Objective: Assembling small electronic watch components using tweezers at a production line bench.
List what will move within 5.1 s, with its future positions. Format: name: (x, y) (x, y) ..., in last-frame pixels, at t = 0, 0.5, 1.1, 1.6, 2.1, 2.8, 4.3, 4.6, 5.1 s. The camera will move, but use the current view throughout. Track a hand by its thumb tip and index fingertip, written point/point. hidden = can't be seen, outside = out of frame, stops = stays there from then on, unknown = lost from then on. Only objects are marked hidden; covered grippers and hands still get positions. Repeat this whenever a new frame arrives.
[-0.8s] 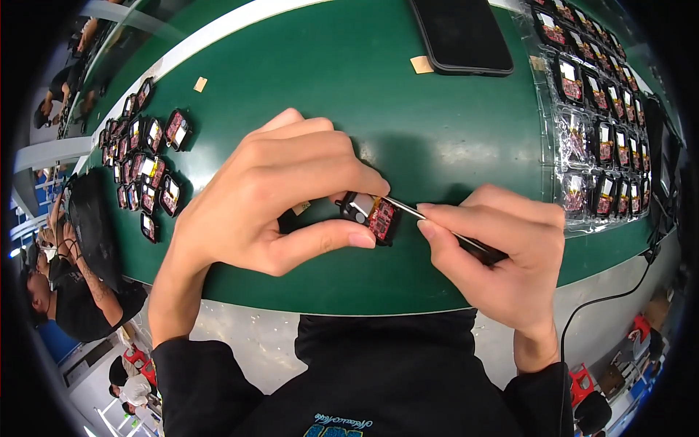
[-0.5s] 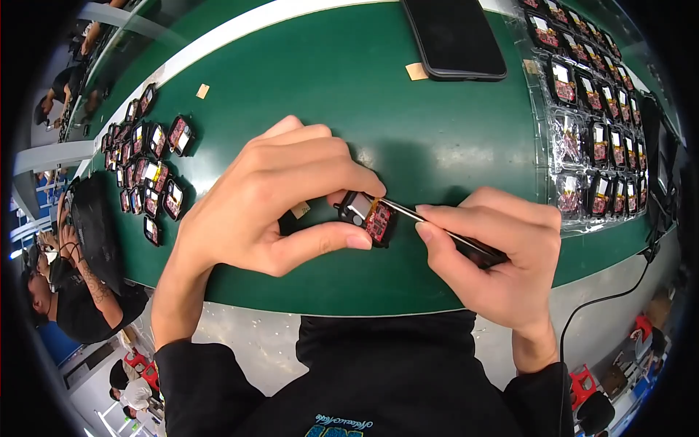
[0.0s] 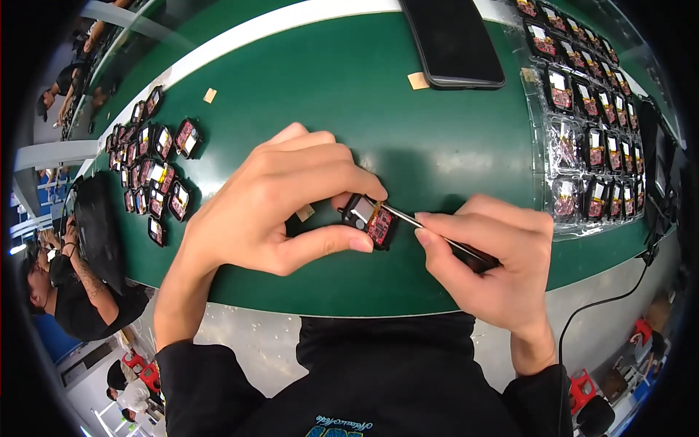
metal tweezers: (437, 235) (432, 238) (457, 265) (446, 271) (452, 261) (463, 252) (443, 233) (438, 231) (438, 236)
black watch case with red circuit board: (368, 221) (368, 218) (369, 183) (563, 146) (568, 148) stops
black watch case with red circuit board: hidden hidden hidden hidden hidden (286, 94) (379, 229) (378, 226) (373, 232)
left hand: (363, 257)/(370, 195) (359, 252)/(370, 193) (366, 212)/(375, 156) (538, 162)/(573, 122) (140, 73)/(122, 71) (289, 124)/(282, 63) (366, 272)/(377, 192) (373, 266)/(371, 194) (360, 280)/(363, 199)
right hand: (433, 232)/(430, 220) (428, 236)/(427, 224) (447, 268)/(447, 252) (435, 272)/(432, 259) (441, 260)/(439, 244) (452, 248)/(452, 232) (437, 235)/(433, 219) (439, 234)/(433, 211) (438, 235)/(430, 216)

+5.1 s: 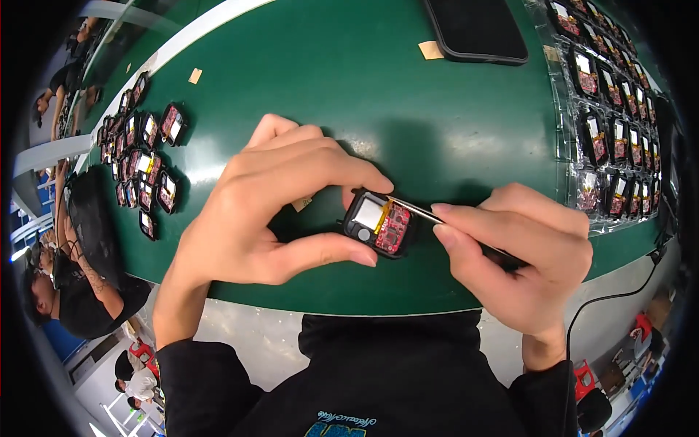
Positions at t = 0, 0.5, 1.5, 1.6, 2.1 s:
metal tweezers: (452, 228) (454, 234) (462, 288) (462, 295) (441, 283)
black watch case with red circuit board: (379, 223) (373, 229) (375, 210) (373, 211) (574, 196)
left hand: (364, 277)/(367, 185) (361, 284)/(361, 191) (364, 245)/(381, 179) (362, 242)/(380, 177) (549, 207)/(588, 178)
right hand: (452, 227)/(445, 206) (454, 234)/(445, 215) (460, 283)/(468, 271) (456, 294)/(466, 283) (433, 287)/(434, 277)

